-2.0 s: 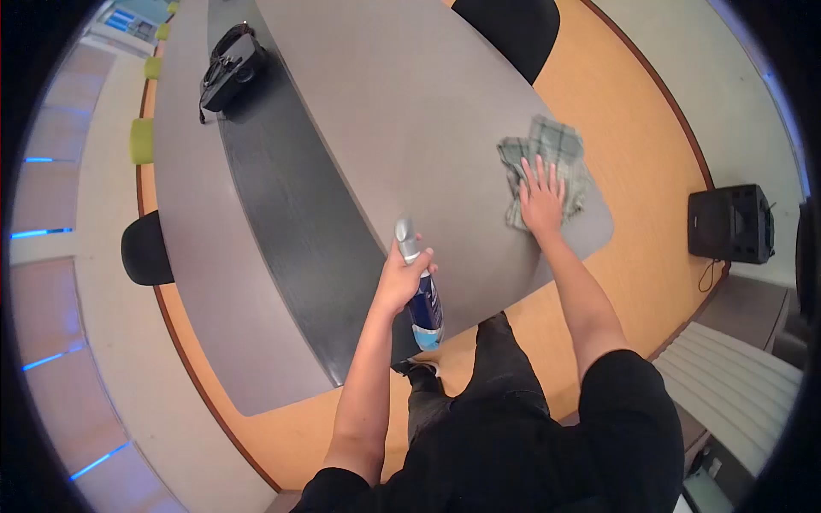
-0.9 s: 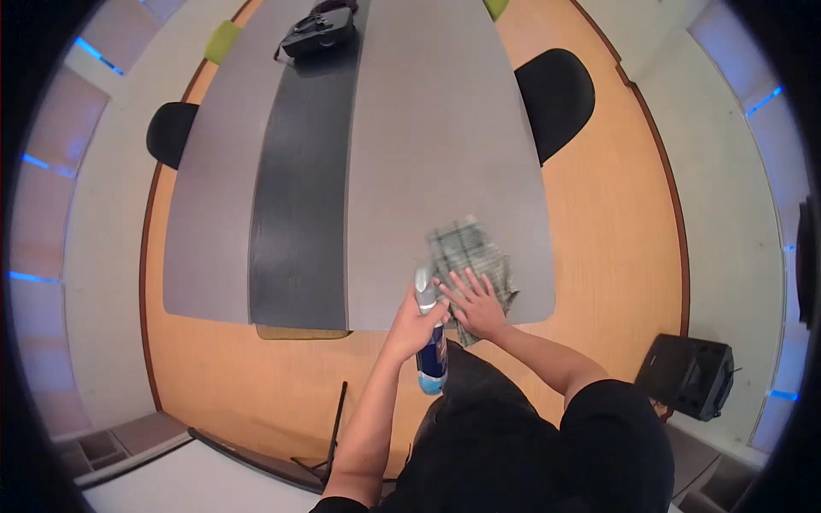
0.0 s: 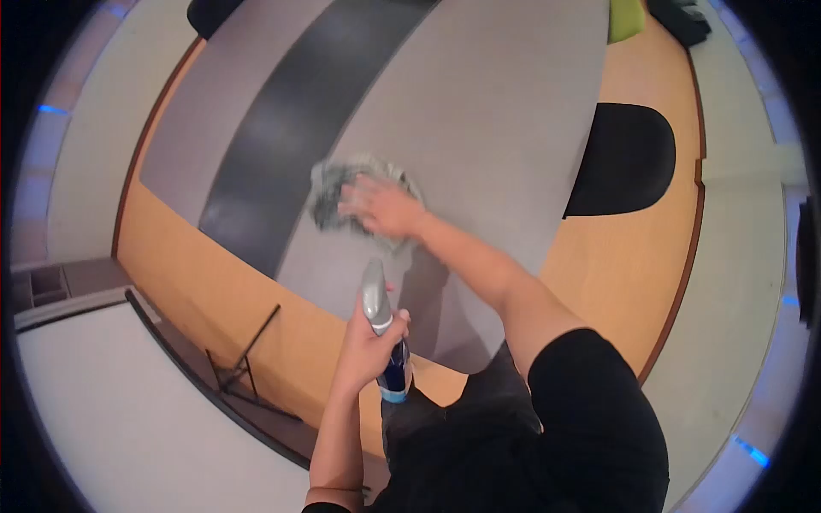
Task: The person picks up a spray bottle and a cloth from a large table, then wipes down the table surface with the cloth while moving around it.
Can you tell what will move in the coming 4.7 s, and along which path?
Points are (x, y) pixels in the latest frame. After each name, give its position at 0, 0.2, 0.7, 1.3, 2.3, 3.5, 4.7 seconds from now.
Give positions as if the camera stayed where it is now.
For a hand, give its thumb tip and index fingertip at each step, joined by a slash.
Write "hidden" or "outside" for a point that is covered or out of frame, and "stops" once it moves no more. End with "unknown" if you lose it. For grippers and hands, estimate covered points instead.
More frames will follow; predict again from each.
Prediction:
blue spray bottle with silver trigger: (389, 342) (398, 341) (400, 335) (408, 329) (237, 242) hidden hidden
green plaid cloth: (363, 200) (427, 121) (417, 215) (339, 292) (276, 156) outside hidden
left hand: (404, 315)/(391, 292) (403, 310)/(387, 287) (395, 295)/(373, 280) (389, 303)/(364, 301) (242, 186)/(222, 190) unknown
right hand: (366, 224)/(342, 207) (420, 148)/(405, 126) (421, 247)/(397, 223) (358, 298)/(336, 306) (299, 175)/(264, 189) outside unknown

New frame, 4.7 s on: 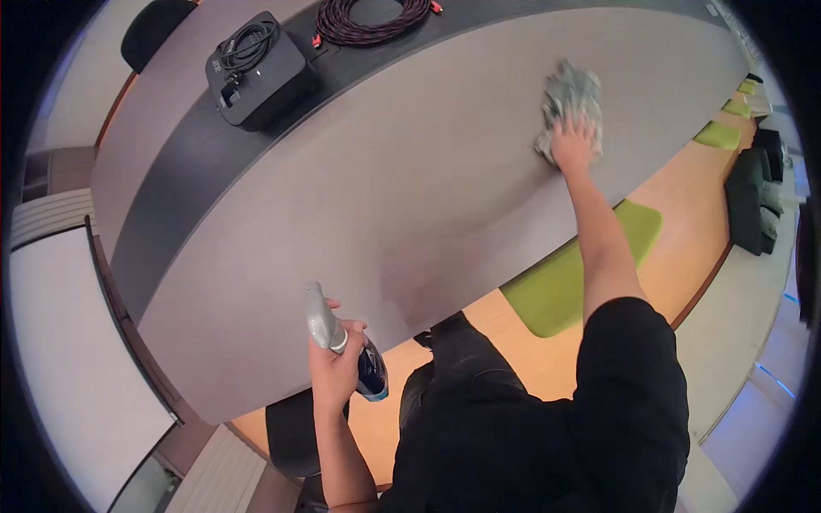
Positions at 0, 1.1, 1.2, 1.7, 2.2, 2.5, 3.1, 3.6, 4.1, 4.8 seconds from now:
blue spray bottle with silver trigger: (353, 353) (337, 405) (346, 403) (418, 309) (543, 183) (584, 173) (589, 151) (499, 94) (466, 31) (531, 23)
green plaid cloth: (571, 115) (351, 248) (340, 274) (450, 102) (630, 106) (550, 153) (546, 144) (399, 40) outside (536, 7)
left hand: (359, 325)/(337, 304) (333, 366)/(310, 336) (342, 362)/(319, 333) (403, 260)/(370, 234) (534, 150)/(502, 129) (576, 135)/(543, 111) (568, 89)/(517, 64) (475, 71)/(438, 69) (450, 22)/(423, 24) (520, 16)/(496, 11)
right hand: (556, 122)/(567, 107) (363, 285)/(340, 257) (365, 307)/(331, 290) (460, 126)/(439, 100) (614, 110)/(624, 103) (559, 174)/(540, 147) (561, 157)/(534, 128) (416, 59)/(393, 45) outside (535, 18)/(535, 13)

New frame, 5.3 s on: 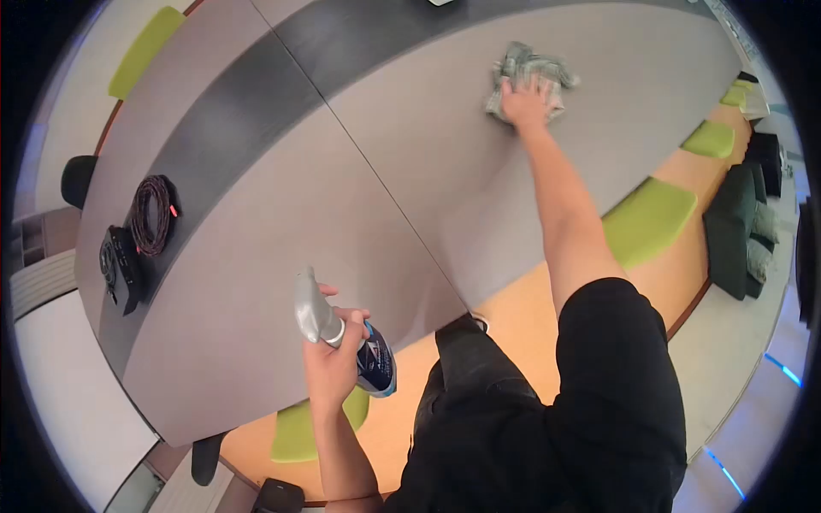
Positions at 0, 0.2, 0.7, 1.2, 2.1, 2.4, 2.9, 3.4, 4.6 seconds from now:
blue spray bottle with silver trigger: (354, 344) (387, 377) (423, 411) (455, 384) (564, 249) (601, 241) (639, 279) (645, 255) (619, 87)
green plaid cloth: (527, 86) (436, 168) (536, 183) (527, 145) (583, 42) (564, 124) (610, 114) (600, 90) (508, 3)
left hand: (356, 312)/(333, 289) (388, 347)/(364, 325) (423, 385)/(402, 366) (457, 357)/(437, 338) (552, 224)/(523, 214) (594, 212)/(571, 198) (635, 255)/(620, 243) (641, 234)/(621, 225) (610, 79)/(590, 71)
right hand: (503, 87)/(519, 77) (429, 199)/(435, 163) (509, 184)/(526, 170) (518, 166)/(524, 138) (570, 43)/(575, 37) (569, 147)/(557, 122) (602, 129)/(602, 117) (589, 104)/(587, 88) (516, 7)/outside

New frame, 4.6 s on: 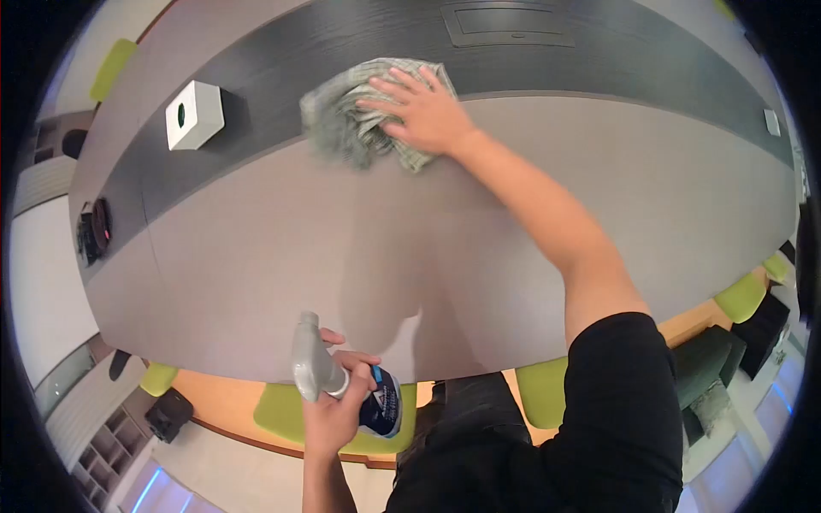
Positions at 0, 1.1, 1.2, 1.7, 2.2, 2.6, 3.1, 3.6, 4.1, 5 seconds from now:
blue spray bottle with silver trigger: (361, 389) outside outside outside (605, 472) (650, 441) (640, 386) (646, 305) (667, 292) (677, 374)
green plaid cloth: (377, 113) (598, 267) (598, 279) (491, 287) (709, 251) (636, 266) (661, 136) (604, 24) (709, 162) (703, 236)
left hand: (363, 367)/(340, 339) outside/(374, 502) (389, 510)/(368, 496) (450, 506)/(432, 496) (609, 460)/(599, 453) (659, 422)/(647, 410) (643, 362)/(628, 350) (640, 286)/(620, 276) (660, 273)/(645, 258) (681, 354)/(675, 340)
right hand: (392, 121)/(375, 93) (575, 275)/(596, 254) (579, 266)/(597, 256) (484, 306)/(481, 279) (698, 255)/(711, 243) (631, 292)/(633, 269) (647, 138)/(651, 124) (591, 25)/(592, 6) (702, 161)/(712, 161) (697, 229)/(700, 234)

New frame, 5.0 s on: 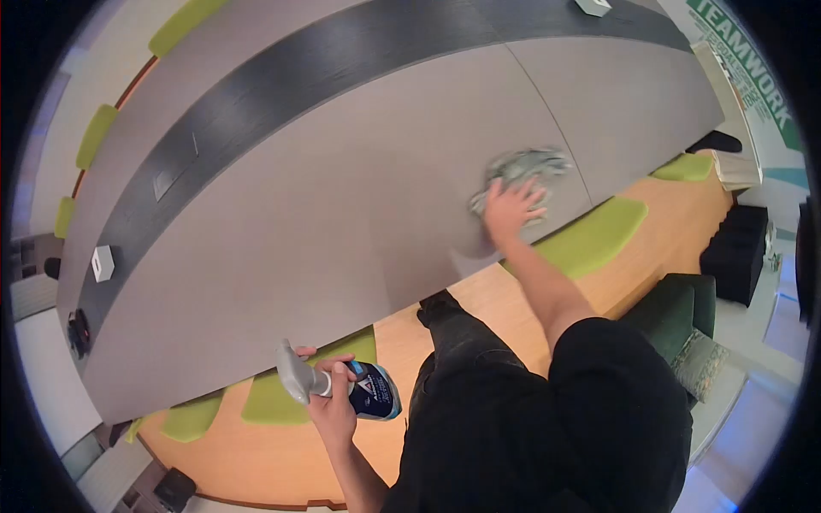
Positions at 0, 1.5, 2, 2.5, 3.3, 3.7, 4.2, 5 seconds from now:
blue spray bottle with silver trigger: (348, 387) (572, 243) (576, 219) (572, 177) (593, 122) (622, 153) (636, 206) (688, 161)
green plaid cloth: (520, 186) (602, 129) (562, 128) (520, 124) (545, 36) (568, 137) (580, 127) (628, 81)
left hand: (337, 363)/(314, 347) (559, 212)/(527, 198) (570, 193)/(547, 176) (563, 159)/(539, 147) (580, 111)/(559, 101) (612, 139)/(597, 125) (630, 182)/(611, 167) (681, 143)/(672, 129)
right hand: (499, 183)/(519, 185) (593, 149)/(598, 127) (568, 148)/(564, 123) (531, 145)/(514, 123) (542, 52)/(538, 33) (576, 156)/(567, 127) (567, 142)/(568, 124) (623, 94)/(624, 76)

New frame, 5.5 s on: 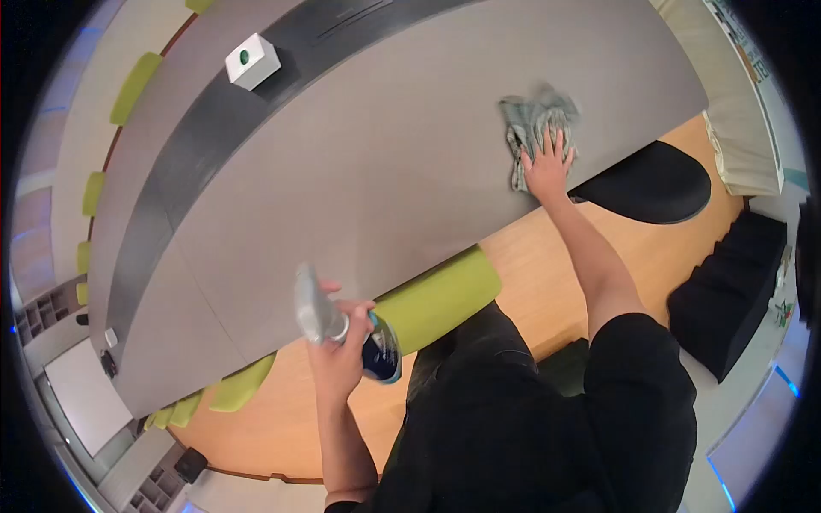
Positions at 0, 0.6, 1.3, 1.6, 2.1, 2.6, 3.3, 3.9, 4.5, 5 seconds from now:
blue spray bottle with silver trigger: (359, 336) (359, 254) (408, 126) (416, 153) (441, 200) (447, 257) (485, 300) (633, 145) (643, 111) (651, 65)
green plaid cloth: (539, 135) (443, 83) outside (405, 46) outside (487, 112) (525, 73) (625, 52) (589, 79) (652, 71)
left hand: (362, 307)/(337, 285) (368, 225)/(353, 210) (411, 92)/(396, 91) (410, 122)/(393, 118) (425, 171)/(404, 166) (433, 221)/(405, 204) (472, 273)/(444, 258) (620, 115)/(592, 98) (632, 88)/(609, 72) (643, 52)/(625, 38)
right hand: (520, 157)/(526, 136) (424, 104)/(427, 80) outside (397, 70)/(390, 43) outside (472, 136)/(477, 119) (509, 89)/(509, 71) (627, 64)/(626, 48) (596, 98)/(588, 72) (640, 76)/(644, 69)

